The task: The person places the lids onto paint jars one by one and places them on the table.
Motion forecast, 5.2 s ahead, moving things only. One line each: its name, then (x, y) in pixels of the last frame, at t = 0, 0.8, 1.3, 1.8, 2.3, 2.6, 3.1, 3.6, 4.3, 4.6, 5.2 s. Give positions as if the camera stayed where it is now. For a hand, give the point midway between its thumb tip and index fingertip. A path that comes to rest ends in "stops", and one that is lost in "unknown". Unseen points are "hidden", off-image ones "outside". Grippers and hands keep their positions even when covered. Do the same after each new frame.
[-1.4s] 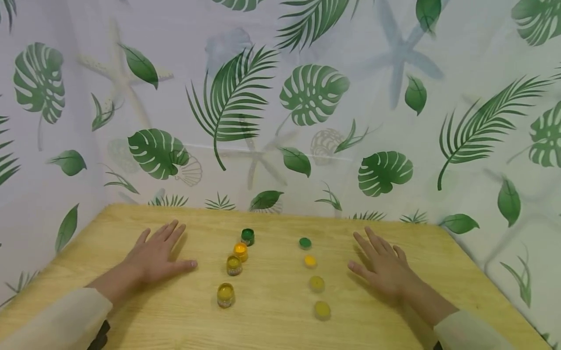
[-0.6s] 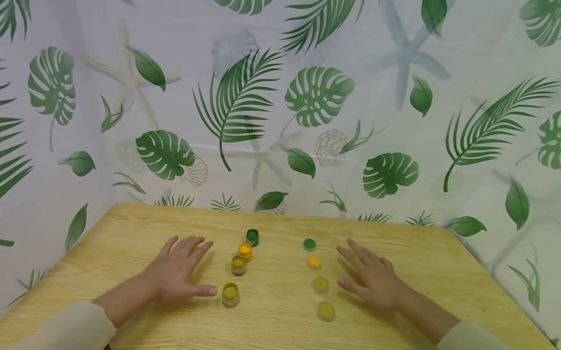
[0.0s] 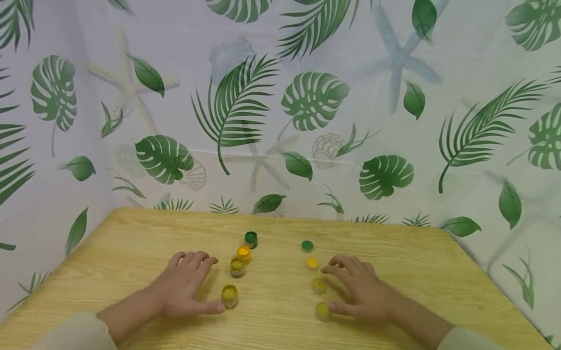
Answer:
small jar of ochre paint: (230, 297) (230, 297) (229, 295) (232, 297) (257, 301) (278, 308) (283, 315) (280, 315) hidden hidden hidden
ochre yellow jar lid: (323, 311) (323, 311) (323, 310) (325, 307) (325, 306) (324, 304) (317, 298) (295, 305) (285, 304) (284, 303) (280, 296)
left hand: (236, 272) (244, 287) (242, 288) (244, 288) (266, 295) (283, 300) (288, 305) (287, 307) (286, 306) (286, 305) (282, 294)
right hand: (329, 277) (318, 295) (325, 298) (329, 298) (330, 298) (327, 296) (318, 290) (301, 293) (290, 295) (290, 296) (287, 288)

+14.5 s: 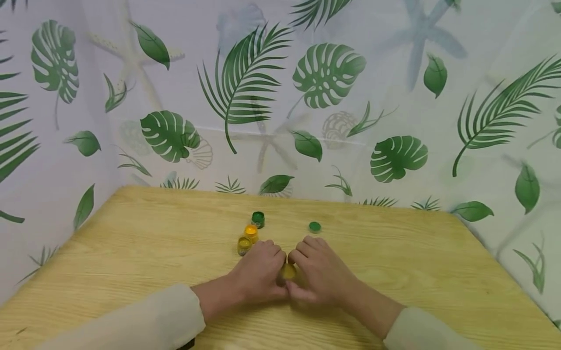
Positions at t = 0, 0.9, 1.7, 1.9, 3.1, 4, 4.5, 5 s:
small jar of ochre paint: hidden hidden hidden hidden (219, 271) (200, 261) (191, 256) (191, 256)
ochre yellow jar lid: (289, 271) (290, 271) (293, 275) (293, 275) (220, 265) (200, 254) (190, 249) (190, 249)
left hand: (294, 271) (295, 271) (297, 274) (297, 274) (232, 262) (239, 238) (254, 245) (256, 246)
right hand: (297, 265) (297, 264) (300, 268) (301, 267) (332, 258) (332, 260) (330, 259) (323, 256)

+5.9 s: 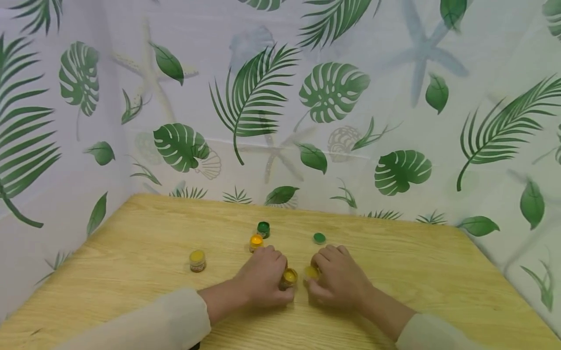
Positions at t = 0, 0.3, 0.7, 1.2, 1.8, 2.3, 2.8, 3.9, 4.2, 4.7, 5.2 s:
ochre yellow jar lid: (312, 273) (307, 269) (295, 272) stops
right hand: (318, 266) (315, 263) (304, 267) (301, 269) stops

